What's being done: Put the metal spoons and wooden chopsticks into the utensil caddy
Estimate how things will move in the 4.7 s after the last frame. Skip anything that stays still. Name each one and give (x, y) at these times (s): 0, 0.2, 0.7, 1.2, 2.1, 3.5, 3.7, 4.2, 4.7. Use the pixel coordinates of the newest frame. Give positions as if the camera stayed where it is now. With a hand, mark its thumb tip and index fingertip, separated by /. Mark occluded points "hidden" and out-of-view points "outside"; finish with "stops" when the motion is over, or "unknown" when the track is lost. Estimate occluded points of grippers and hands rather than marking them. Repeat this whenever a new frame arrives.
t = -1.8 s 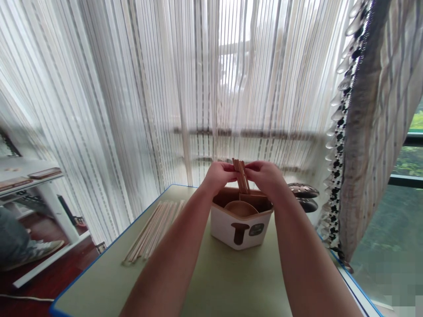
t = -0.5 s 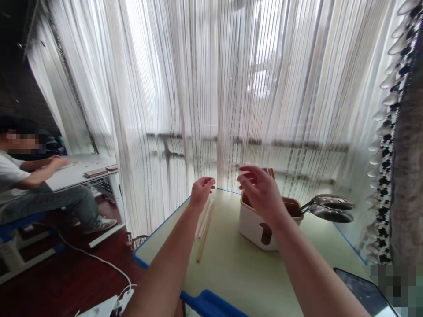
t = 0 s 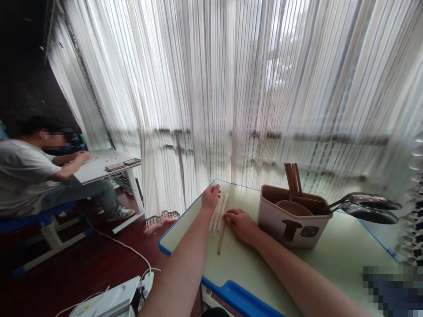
brown wooden chopstick: (222, 234) (226, 240) (230, 243) (240, 221) (253, 192) (257, 182) (260, 184) (312, 164) (400, 153)
left hand: (218, 185)/(220, 190) (220, 185)/(223, 192) (214, 181)/(222, 189) (217, 185)/(220, 189) (225, 198)/(228, 198) (239, 197)/(242, 195) (246, 198)/(248, 197) (280, 195)/(283, 196) (335, 189)/(338, 188)
right hand: (234, 221)/(223, 216) (233, 220)/(227, 220) (233, 222)/(228, 225) (239, 212)/(236, 211) (242, 193)/(238, 193) (257, 174)/(256, 173) (265, 173)/(262, 170) (316, 157)/(308, 153) (417, 138)/(410, 130)

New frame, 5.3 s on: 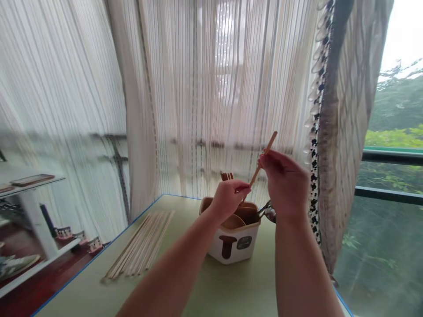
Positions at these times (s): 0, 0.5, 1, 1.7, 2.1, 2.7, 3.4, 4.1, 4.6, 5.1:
brown wooden chopstick: (257, 170) (250, 173) (247, 174) (244, 180) (246, 182) (244, 188) (241, 188) (237, 191) stops
left hand: (251, 191)/(252, 188) (246, 195)/(248, 192) (247, 190)/(247, 193) (246, 195)/(243, 204) (245, 189)/(247, 194) (244, 197)/(243, 204) (244, 196)/(239, 204) (225, 183)/(220, 190) (196, 171)/(197, 192) (123, 206)/(146, 213)
right hand: (264, 158)/(263, 152) (257, 160)/(255, 157) (251, 161)/(248, 159) (248, 165)/(244, 163) (246, 167)/(244, 164) (244, 170)/(242, 168) (241, 174)/(238, 173) (235, 176)/(234, 177) (231, 173)/(230, 169) (153, 244)/(149, 243)

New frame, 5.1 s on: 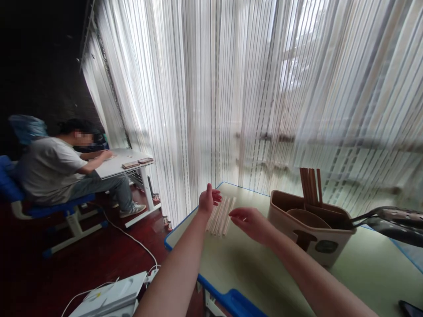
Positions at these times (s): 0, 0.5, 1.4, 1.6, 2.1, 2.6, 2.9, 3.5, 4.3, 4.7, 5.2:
pale wooden chopstick: (229, 217) (229, 217) (242, 215) (234, 214) (233, 208) (233, 208) (232, 207) (233, 203) (238, 198) (264, 175) (324, 183)
left hand: (208, 184)/(220, 193) (221, 191)/(227, 199) (228, 196)/(230, 200) (223, 198)/(223, 194) (224, 195)/(225, 194) (225, 195)/(225, 195) (224, 194)/(224, 194) (233, 197)/(231, 194) (239, 202)/(240, 199) (263, 190)/(267, 187) (339, 184)/(334, 180)
right hand: (234, 217)/(229, 215) (235, 228)/(225, 222) (247, 226)/(244, 225) (243, 223)/(239, 220) (241, 218)/(238, 212) (241, 215)/(238, 211) (240, 216)/(237, 210) (239, 218)/(238, 215) (241, 219)/(239, 220) (276, 209)/(272, 210) (325, 212)/(316, 207)

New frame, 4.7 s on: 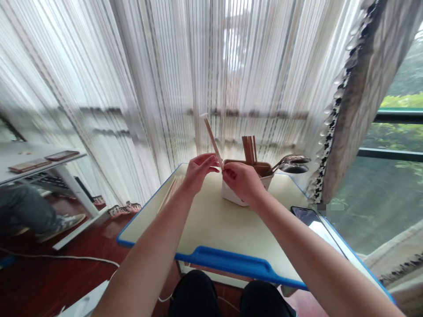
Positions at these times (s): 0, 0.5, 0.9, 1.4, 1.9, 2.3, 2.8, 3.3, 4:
pale wooden chopstick: (215, 146) (258, 145) (247, 154) (250, 162) (247, 161) (239, 163) stops
left hand: (214, 159)/(217, 156) (264, 142)/(261, 141) (254, 149)/(249, 149) (256, 151)/(253, 150) (253, 157)/(249, 154) (244, 161)/(240, 159) (242, 162)/(238, 160) (227, 164)/(225, 160) (179, 188)/(180, 184)
right hand: (226, 173)/(223, 175) (257, 166)/(252, 164) (247, 173)/(245, 171) (250, 173)/(246, 173) (250, 173)/(245, 171) (245, 175)/(241, 172) (241, 177)/(239, 175) (242, 175)/(240, 173) (206, 214)/(200, 209)

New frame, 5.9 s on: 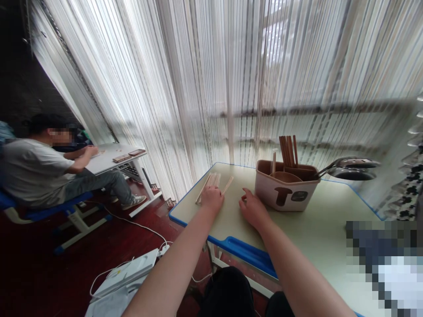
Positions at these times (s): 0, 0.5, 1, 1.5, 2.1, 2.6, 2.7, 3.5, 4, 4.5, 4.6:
pale wooden chopstick: (225, 189) (232, 188) (236, 192) (236, 191) (237, 193) (240, 192) (240, 191) (233, 188) (229, 192) (226, 194) (224, 195)
left hand: (224, 194)/(221, 196) (224, 194)/(223, 194) (226, 198)/(228, 197) (226, 198)/(225, 198) (230, 202)/(230, 200) (223, 199)/(228, 203) (224, 201)/(228, 203) (213, 185)/(211, 183) stops
right hand: (242, 200)/(242, 188) (247, 196)/(243, 188) (242, 197)/(239, 188) (239, 190)/(237, 192) (241, 186)/(240, 189) (247, 184)/(245, 186) (247, 184)/(244, 186) (241, 192)/(239, 201) (238, 197)/(233, 193) (233, 200)/(230, 201) (231, 200)/(229, 204)

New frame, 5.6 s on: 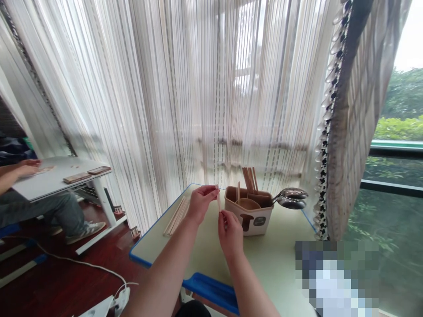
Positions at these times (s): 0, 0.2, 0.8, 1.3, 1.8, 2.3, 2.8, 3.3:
pale wooden chopstick: (239, 194) (239, 194) (239, 194) (239, 194) (239, 194) (239, 194) (260, 198) (242, 193)
pale wooden chopstick: (219, 205) (222, 203) (245, 180) (247, 190) (242, 193) (237, 195) stops
left hand: (219, 191)/(217, 188) (224, 189)/(222, 186) (245, 165)/(244, 162) (253, 179)/(255, 171) (247, 184)/(246, 181) (238, 184)/(239, 185) (237, 189)/(237, 189) (239, 188)/(239, 183)
right hand: (222, 216)/(219, 213) (224, 216)/(222, 213) (246, 193)/(243, 184) (246, 200)/(244, 196) (241, 201)/(240, 201) (245, 200)/(244, 196) (256, 203)/(256, 193) (247, 203)/(243, 195)

